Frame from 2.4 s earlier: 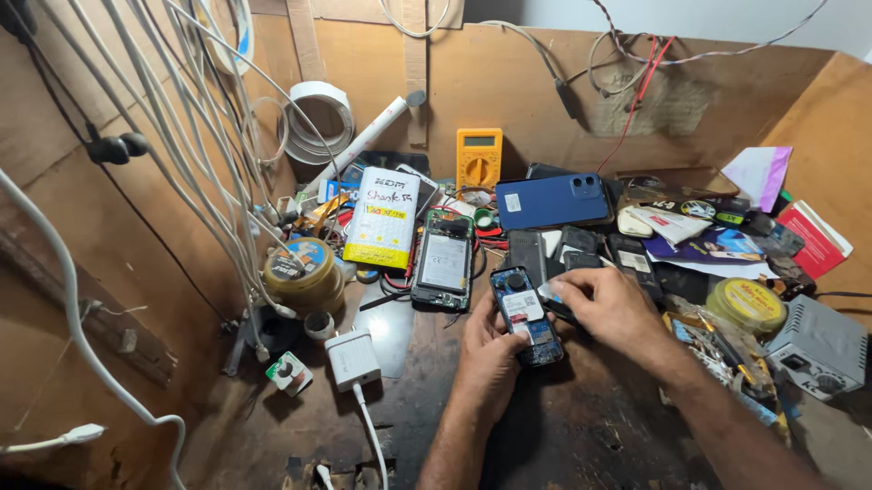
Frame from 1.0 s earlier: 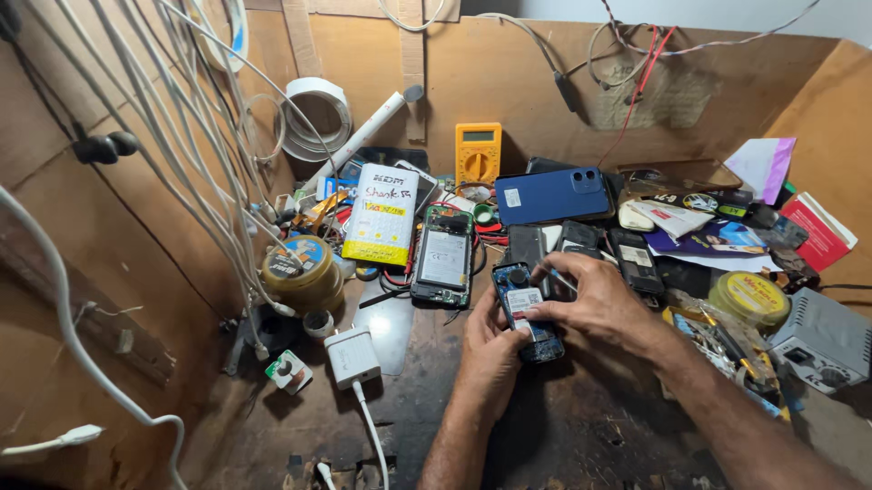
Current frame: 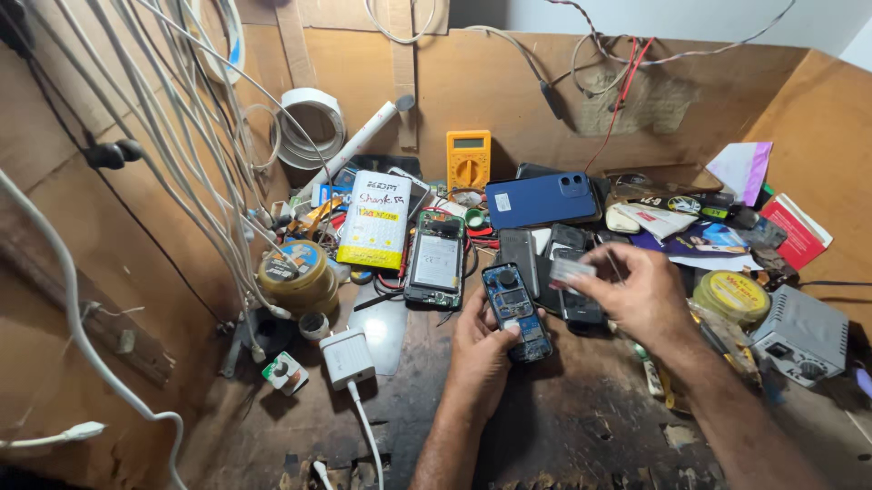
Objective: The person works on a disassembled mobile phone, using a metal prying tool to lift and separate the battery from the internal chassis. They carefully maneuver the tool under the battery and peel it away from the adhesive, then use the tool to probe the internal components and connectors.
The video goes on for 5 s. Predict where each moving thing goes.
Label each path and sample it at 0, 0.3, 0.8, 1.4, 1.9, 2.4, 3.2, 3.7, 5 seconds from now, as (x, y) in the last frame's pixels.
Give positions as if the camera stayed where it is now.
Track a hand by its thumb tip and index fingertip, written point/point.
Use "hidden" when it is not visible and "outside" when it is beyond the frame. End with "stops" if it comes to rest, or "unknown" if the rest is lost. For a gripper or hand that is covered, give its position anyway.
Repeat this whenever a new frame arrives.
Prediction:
white and red QR label: (571, 274) (589, 291) (588, 290) (590, 288) (590, 288) (590, 288) (593, 295) (588, 256) (519, 306)
white, blue and yellow glue tube: (614, 267) (624, 278) (612, 290) (605, 284) stops
small white sticker piece: (511, 327) (511, 326) (514, 332) (519, 332) (517, 329) (599, 303) (579, 335) stops
left hand: (518, 332)/(507, 281) (520, 331)/(510, 282) (490, 299)/(511, 290) (502, 307)/(509, 284) (504, 310)/(510, 288) (512, 317)/(507, 286) (488, 294)/(522, 293) (522, 321)/(514, 285) (485, 291)/(513, 285)
right hand: (575, 278)/(584, 271) (589, 290)/(624, 259) (588, 292)/(607, 275) (528, 326)/(528, 319) (522, 340)/(532, 328) (598, 303)/(599, 291) (592, 313)/(595, 283) (595, 258)/(591, 250) (531, 296)/(534, 294)

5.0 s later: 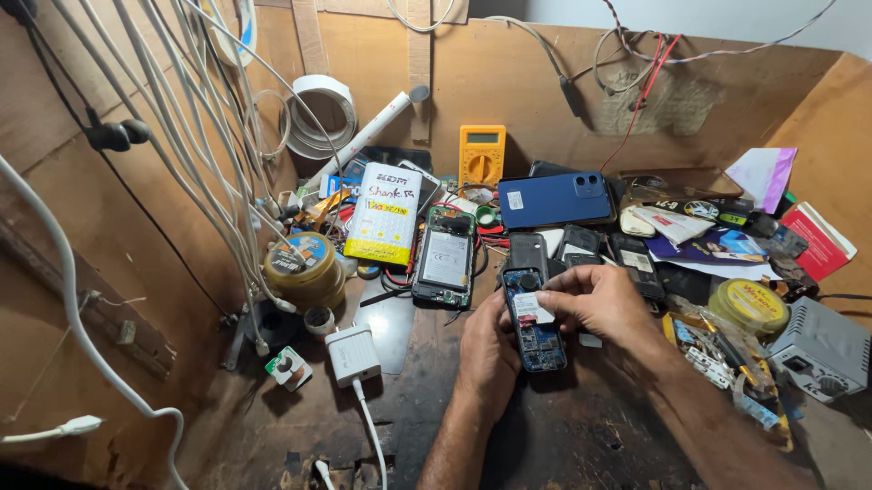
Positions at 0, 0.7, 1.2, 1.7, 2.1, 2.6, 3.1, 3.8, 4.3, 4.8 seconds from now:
small disassembled blue phone: (534, 323) (535, 324) (533, 324) (527, 323) (525, 318) (520, 318) (522, 315) (517, 314) (502, 335) (501, 332)
white and red QR label: (531, 309) (531, 311) (528, 310) (522, 310) (520, 306) (517, 306) (518, 305) (515, 302) (498, 335) (497, 333)
left hand: (497, 292)/(525, 286) (506, 302)/(527, 284) (524, 309)/(520, 289) (515, 313)/(509, 291) (514, 310)/(508, 289) (511, 313)/(508, 290) (497, 300)/(504, 290) (504, 298)/(500, 292) (468, 312)/(464, 296) (468, 314)/(466, 294)
right hand: (543, 298)/(545, 296) (542, 300)/(544, 296) (539, 299)/(553, 288) (538, 311)/(535, 302) (540, 315)/(537, 296) (534, 319)/(534, 299) (548, 304)/(540, 302) (540, 331)/(542, 309) (523, 333)/(532, 311) (498, 359)/(520, 325)

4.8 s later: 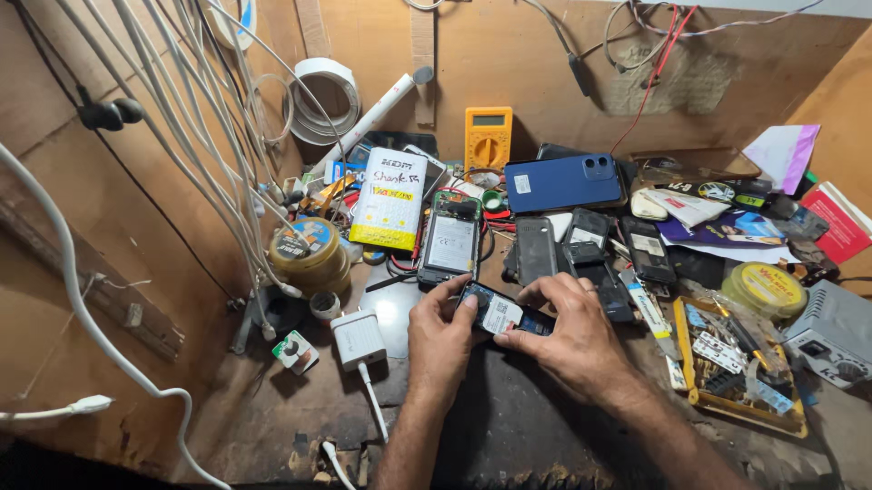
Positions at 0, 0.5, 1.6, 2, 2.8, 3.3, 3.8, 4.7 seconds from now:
left hand: (474, 297)/(472, 278) (473, 298)/(470, 279) (473, 296)/(471, 277) (475, 297)/(473, 276) (473, 297)/(473, 276) (494, 314)/(468, 277) (494, 317)/(474, 278) (502, 330)/(479, 275)
right hand: (503, 342)/(525, 308) (507, 337)/(527, 306) (522, 305)/(524, 305) (516, 309)/(522, 306) (514, 312)/(517, 304) (511, 308)/(512, 303) (512, 311)/(515, 312) (520, 317)/(516, 313)

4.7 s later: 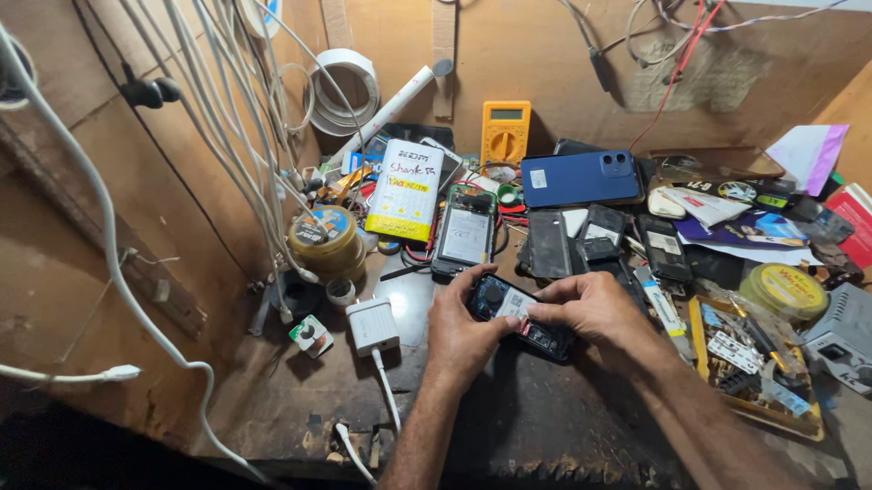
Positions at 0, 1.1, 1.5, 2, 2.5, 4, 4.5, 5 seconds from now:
small disassembled blue phone: (523, 318) (521, 322) (521, 320) (523, 312) (508, 309) stops
left hand: (516, 324)/(493, 269) (505, 306)/(495, 276) (503, 299)/(497, 272) (482, 288)/(486, 277) (484, 288)/(487, 275) (481, 291)/(481, 277) stops
right hand: (534, 312)/(530, 309) (540, 298)/(528, 308) (528, 308)/(530, 314) (544, 308)/(558, 278) (504, 354)/(517, 298) (495, 357)/(522, 289) (495, 367)/(514, 305) (503, 353)/(534, 290)

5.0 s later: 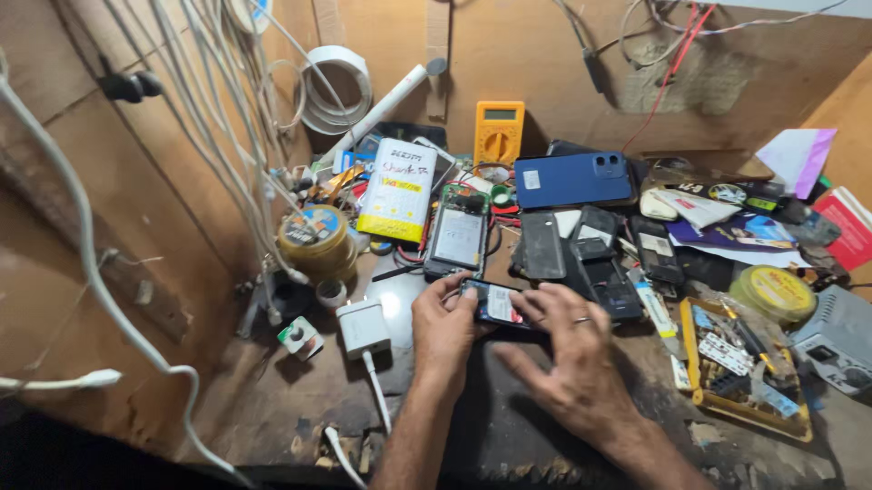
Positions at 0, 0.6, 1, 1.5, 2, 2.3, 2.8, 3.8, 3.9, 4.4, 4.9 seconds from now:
small disassembled blue phone: (503, 305) (503, 305) (498, 303) (499, 304) (499, 302) (503, 300) (504, 306) (519, 317) (518, 317) (515, 327) (507, 312)
white and red QR label: (503, 304) (502, 303) (500, 302) (500, 303) (499, 301) (499, 297) (501, 305) (506, 319) (505, 321) (506, 337) (503, 320)
left hand: (471, 290)/(470, 275) (469, 290)/(469, 275) (469, 287)/(471, 273) (469, 288)/(470, 275) (470, 292)/(468, 277) (468, 288)/(467, 272) (469, 288)/(468, 275) (499, 338)/(485, 288) (502, 344)/(482, 296) (511, 364)/(479, 310) (516, 345)/(482, 305)
right hand: (496, 354)/(527, 291) (494, 358)/(526, 288) (487, 366)/(519, 288) (489, 366)/(522, 291) (488, 377)/(512, 302) (480, 391)/(498, 310) (504, 360)/(521, 284) (584, 311)/(578, 302) (574, 320)/(569, 309) (570, 319)/(567, 309) (565, 319)/(563, 308)

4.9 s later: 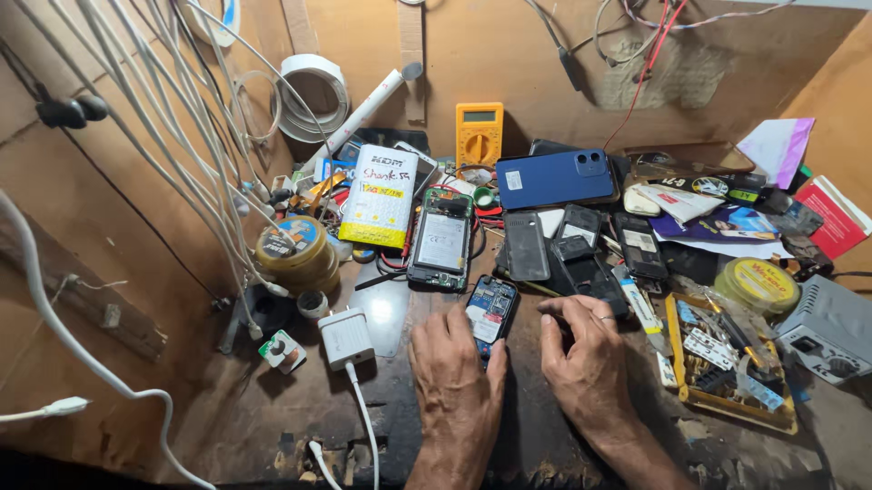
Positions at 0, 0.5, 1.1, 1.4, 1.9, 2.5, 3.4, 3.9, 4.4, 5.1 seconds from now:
thin black and yellow screwdriver tool: (730, 329) (730, 329) (730, 329) (730, 329) (730, 329) (730, 329) (737, 329) (611, 309) (536, 320) (562, 331)
left hand: (499, 349)/(463, 309) (502, 349)/(458, 307) (507, 352)/(459, 302) (509, 345)/(461, 299) (512, 351)/(462, 287) (523, 337)/(468, 271) (511, 350)/(466, 291) (485, 354)/(453, 299) (488, 354)/(456, 306) (493, 347)/(452, 303)
right hand: (548, 320)/(546, 309) (547, 324)/(546, 313) (573, 304)/(575, 293) (655, 264)/(659, 259) (577, 297)/(586, 283) (539, 314)/(545, 293) (729, 333)/(757, 327) (587, 310)/(585, 291) (527, 325)/(529, 303) (550, 329)/(556, 310)

